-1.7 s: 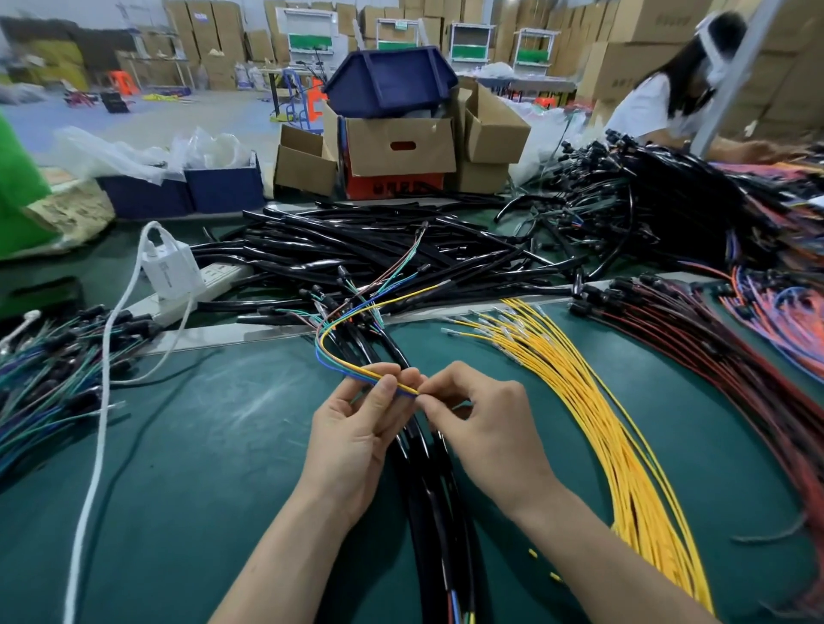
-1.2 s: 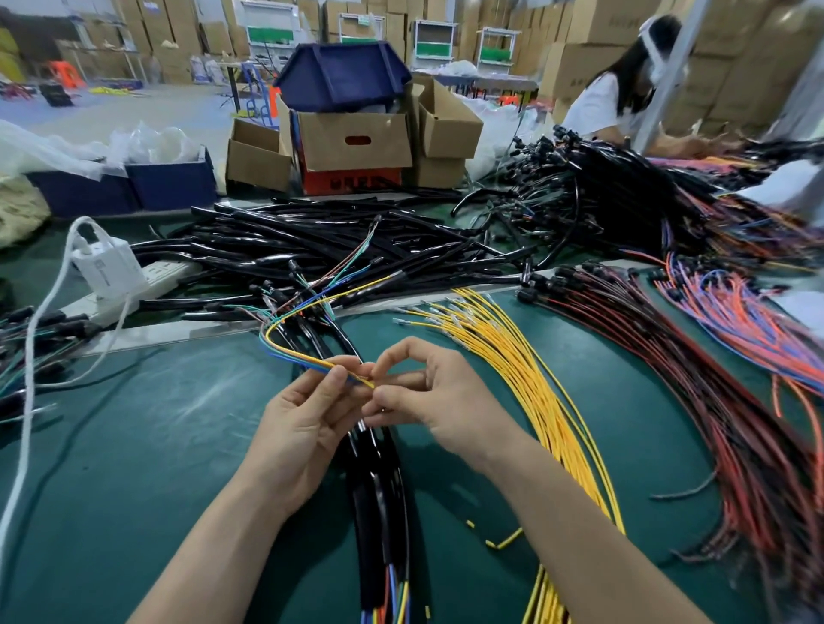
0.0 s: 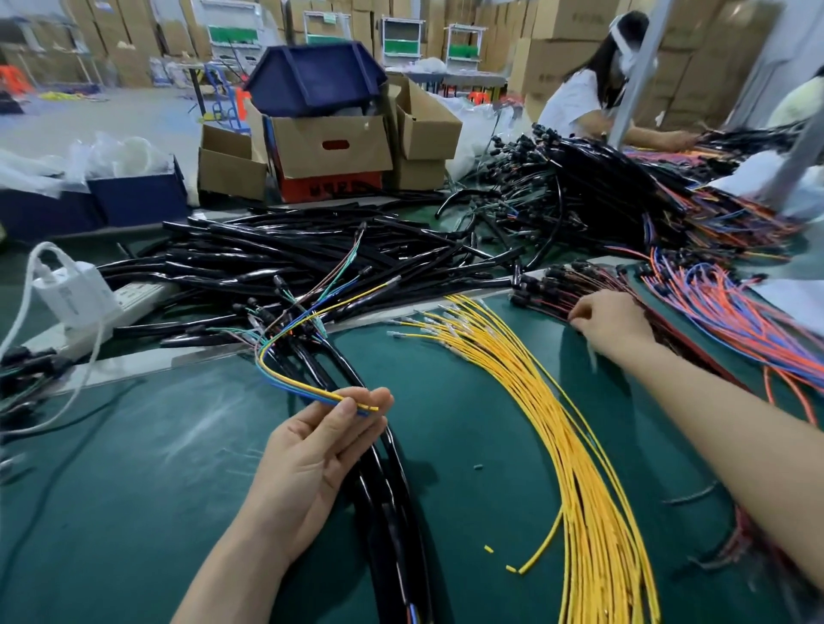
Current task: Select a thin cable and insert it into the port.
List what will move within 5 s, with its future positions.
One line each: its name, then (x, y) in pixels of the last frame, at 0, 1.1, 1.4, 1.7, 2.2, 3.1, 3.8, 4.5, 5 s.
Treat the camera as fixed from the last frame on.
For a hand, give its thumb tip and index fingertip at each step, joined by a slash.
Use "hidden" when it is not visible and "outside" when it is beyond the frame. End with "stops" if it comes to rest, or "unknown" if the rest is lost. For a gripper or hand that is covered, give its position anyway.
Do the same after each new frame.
blue, green and yellow wire bundle: (261, 358) (267, 363) (264, 357) (263, 358) (270, 353) (261, 354) (272, 349) (286, 336) (272, 348)
red and black wire pair: (595, 322) (410, 255) (393, 254) (428, 304) (441, 317) (424, 265) (354, 243) (306, 262) (277, 265)
left hand: (350, 405)/(374, 399) (357, 408)/(383, 406) (358, 411)/(389, 402) (356, 408)/(381, 395) (366, 411)/(392, 400) (354, 405)/(372, 408) (361, 404)/(374, 393) (380, 417)/(400, 423) (354, 420)/(373, 411)
right hand: (577, 316)/(572, 318) (397, 15)/(361, 24) (346, 131)/(322, 140) (396, 222)/(427, 245) (406, 370)/(391, 385) (396, 285)/(403, 296) (348, 319)/(357, 312) (327, 357)/(334, 337) (647, 285)/(641, 284)

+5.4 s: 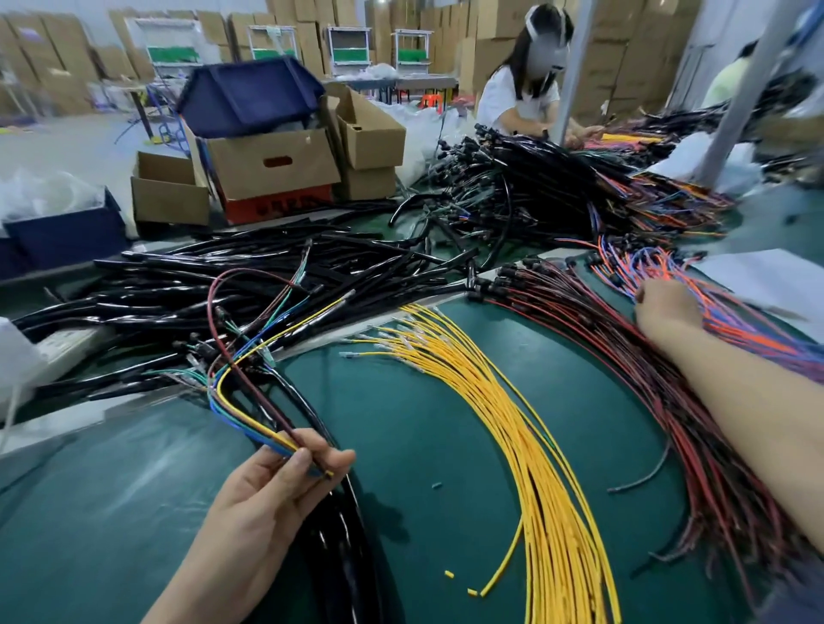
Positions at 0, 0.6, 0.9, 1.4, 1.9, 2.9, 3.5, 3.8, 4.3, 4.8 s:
blue, green and yellow wire bundle: (216, 383) (218, 382) (217, 381) (210, 380) (205, 387) (202, 387) (200, 396) (208, 389) (213, 391) (327, 346)
red and black wire pair: (212, 289) (218, 288) (215, 289) (210, 287) (209, 286) (188, 309) (177, 325) (187, 317) (182, 323) (365, 298)
orange and blue wire pair: hidden hidden (694, 287) (656, 278) (670, 274) outside (362, 410) (310, 369) (294, 369) (435, 369)
left hand: (303, 459)/(323, 451) (307, 456)/(330, 452) (307, 457)/(329, 451) (310, 453)/(327, 446) (309, 453)/(326, 444) (301, 437)/(314, 439) (311, 441)/(324, 453) (318, 440)/(340, 421) (318, 453)/(329, 458) (333, 469)/(354, 486)
right hand: (655, 306)/(649, 300) (640, 305)/(643, 305) (663, 285)/(664, 273) (603, 241)/(610, 249) (594, 275)/(574, 260) outside (317, 294)/(322, 306) (302, 258)/(304, 246) (326, 282)/(324, 299) (303, 421)/(286, 394)

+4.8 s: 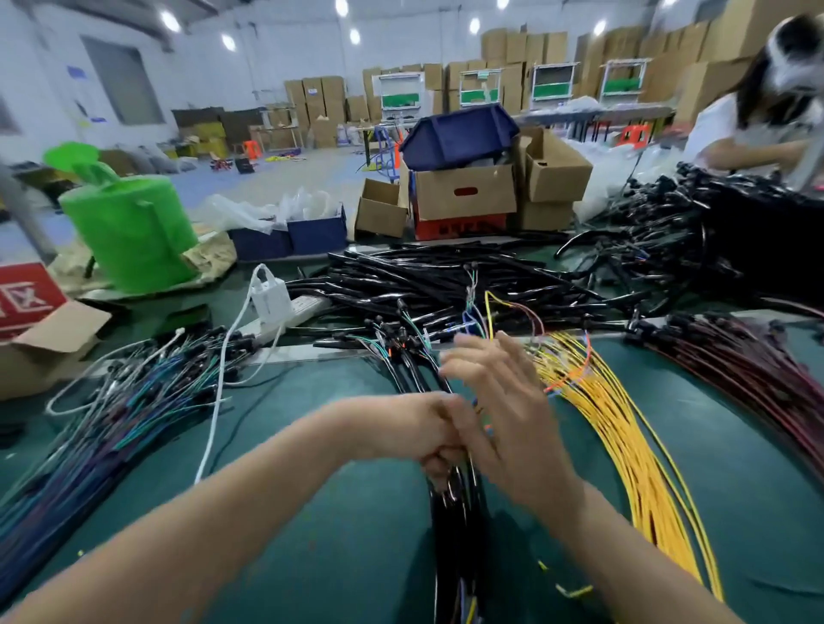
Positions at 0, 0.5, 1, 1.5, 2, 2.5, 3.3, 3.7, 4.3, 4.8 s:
blue, green and yellow wire bundle: (479, 337) (536, 379) (542, 378) (532, 379) (537, 378) (542, 386) (541, 396) (537, 408) (543, 404) (543, 400)
red and black wire pair: (518, 306) (545, 356) (558, 367) (562, 363) (572, 378) (569, 381) (573, 380) (574, 390) stops
orange and blue wire pair: (566, 380) (587, 409) (596, 402) (594, 422) (597, 424) (595, 417) (603, 418) (595, 430) (612, 440) (613, 435)
black cable sleeve: hidden hidden hidden hidden hidden hidden hidden (317, 319) (421, 305) (310, 462)
left hand: (461, 436)/(474, 456) (436, 366)/(441, 361) (421, 329)/(452, 342) (441, 359)/(455, 355) (441, 372)/(447, 371) (419, 388)/(431, 389) (336, 354)/(332, 339) (289, 316)/(292, 314) (413, 306)/(415, 304) (417, 417)/(425, 418)
right hand: (452, 381)/(442, 364) (455, 387)/(452, 357) (463, 381)/(462, 368) (458, 392)/(458, 392) (458, 391)/(456, 390) (447, 411)/(443, 399) (435, 430)/(431, 419) (431, 440)/(425, 431) (449, 410)/(445, 409) (450, 416)/(448, 413)

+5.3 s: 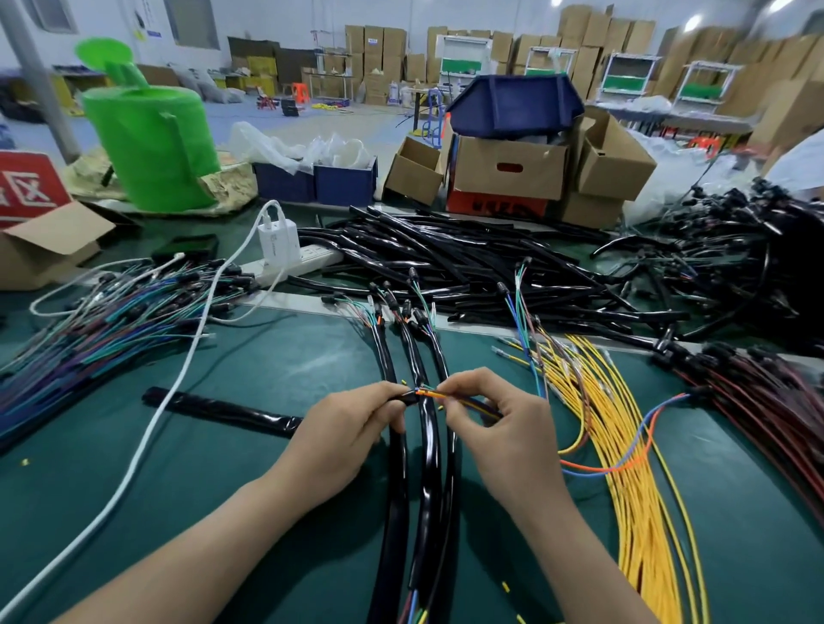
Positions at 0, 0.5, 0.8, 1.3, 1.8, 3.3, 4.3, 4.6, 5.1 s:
blue, green and yellow wire bundle: (551, 418) (558, 415) (557, 421) (544, 419) (541, 423) hidden (420, 346) (392, 347) (466, 360)
red and black wire pair: (586, 412) (589, 409) (592, 411) (584, 409) (582, 405) hidden (398, 326) (380, 345) hidden
orange and blue wire pair: (612, 470) (620, 462) (622, 471) (614, 465) (613, 470) (600, 412) (422, 358) (391, 355) (465, 366)
black cable sleeve: (277, 425) (276, 430) (278, 429) (275, 442) (265, 455) (455, 353) (322, 309) (344, 342) (88, 571)
left hand: (400, 398)/(414, 398) (400, 399)/(423, 388) (409, 412)/(425, 391) (418, 423)/(430, 408) (414, 426)/(427, 409) (471, 366)/(461, 370) (319, 314)/(328, 338) (338, 350)/(328, 363) (381, 355)/(389, 356)
right hand: (443, 402)/(434, 396) (440, 405)/(433, 400) (441, 416)/(436, 409) (428, 416)/(429, 415) (431, 429)/(423, 428) (475, 298)/(457, 312) (367, 368)/(378, 321) (389, 363)/(427, 343) (398, 372)/(319, 234)

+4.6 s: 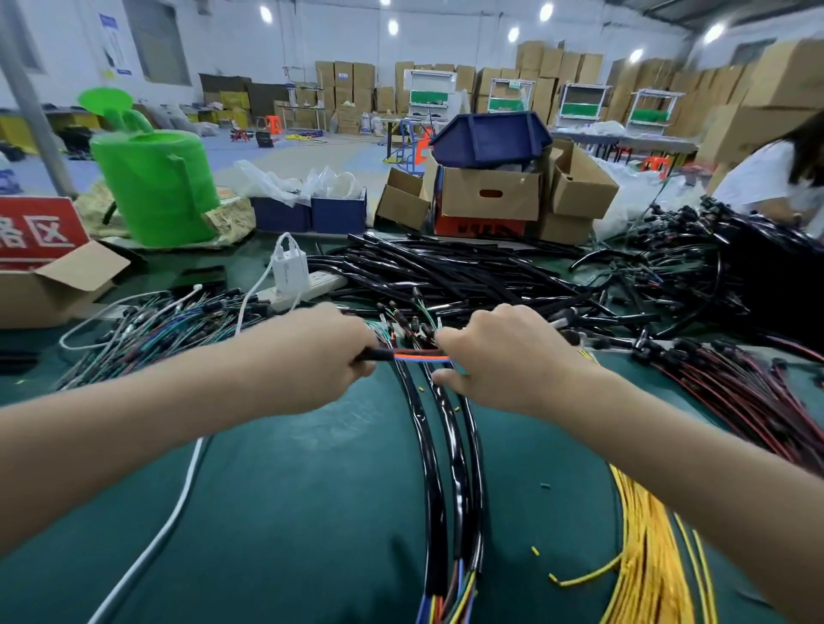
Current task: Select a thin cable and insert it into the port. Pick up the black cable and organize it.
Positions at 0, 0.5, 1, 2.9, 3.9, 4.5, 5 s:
blue, green and yellow wire bundle: (422, 352) (486, 359) (553, 366) hidden hidden hidden hidden
orange and blue wire pair: (422, 359) (486, 364) (553, 369) hidden hidden hidden hidden
black cable sleeve: (371, 354) (164, 572) (434, 368) (423, 479) stops
blue, green and red wire bundle: hidden hidden hidden hidden (80, 441) (72, 187) (296, 428)
left hand: (377, 358)/(367, 370) (414, 360)/(417, 362) (429, 377)/(411, 395) (312, 478)/(347, 451) (128, 377)/(127, 371) (4, 28)/(59, 57) (327, 356)/(358, 357)
right hand: (422, 366)/(451, 347) (436, 370)/(387, 261) (524, 357)/(515, 318) (397, 410)/(391, 371) (387, 433)/(382, 414) (379, 438)/(381, 414) (405, 389)/(377, 394)

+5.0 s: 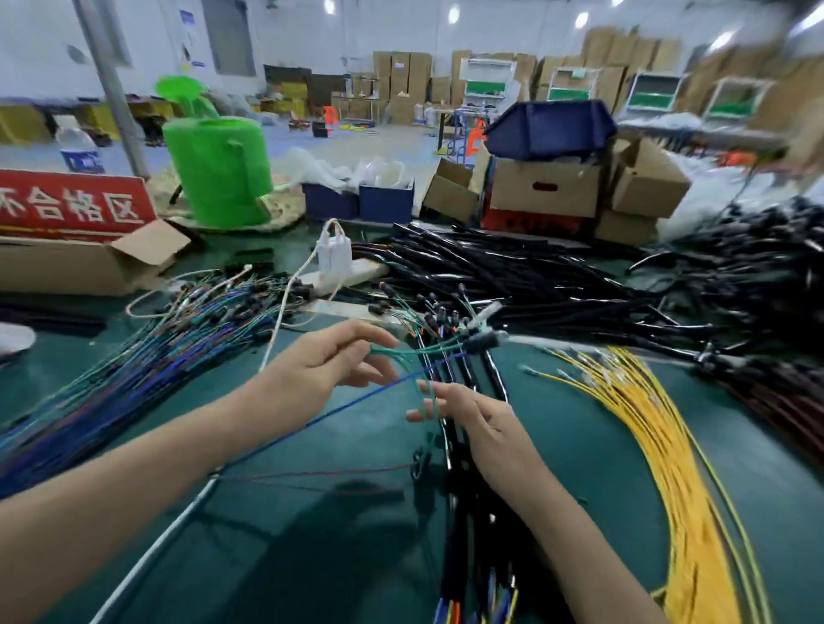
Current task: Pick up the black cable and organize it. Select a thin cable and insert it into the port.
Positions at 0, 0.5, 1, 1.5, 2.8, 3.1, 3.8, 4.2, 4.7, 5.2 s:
blue, green and red wire bundle: (328, 412) (316, 425) (376, 392) (477, 355) (468, 349) (459, 361) (449, 342) (430, 324) stops
single yellow wire: hidden hidden hidden hidden (489, 332) (459, 387) (446, 373) (425, 365) (411, 360) (386, 330)
left hand: (363, 343)/(394, 346) (287, 408)/(279, 428) (266, 407)/(273, 441) (468, 404)/(495, 409) (472, 405)/(498, 391) (467, 392)/(488, 382) (460, 387)/(482, 378) (443, 380)/(457, 372) (450, 382)/(468, 373) (451, 380)/(469, 372)
right hand: (440, 383)/(410, 386) (439, 399)/(435, 390) (593, 363)/(596, 370) (602, 400)/(597, 398) (490, 220)/(483, 230) (470, 326)/(466, 322) (510, 453)/(513, 476) (527, 475)/(525, 458) (521, 440)/(520, 443) (451, 425)/(458, 426)

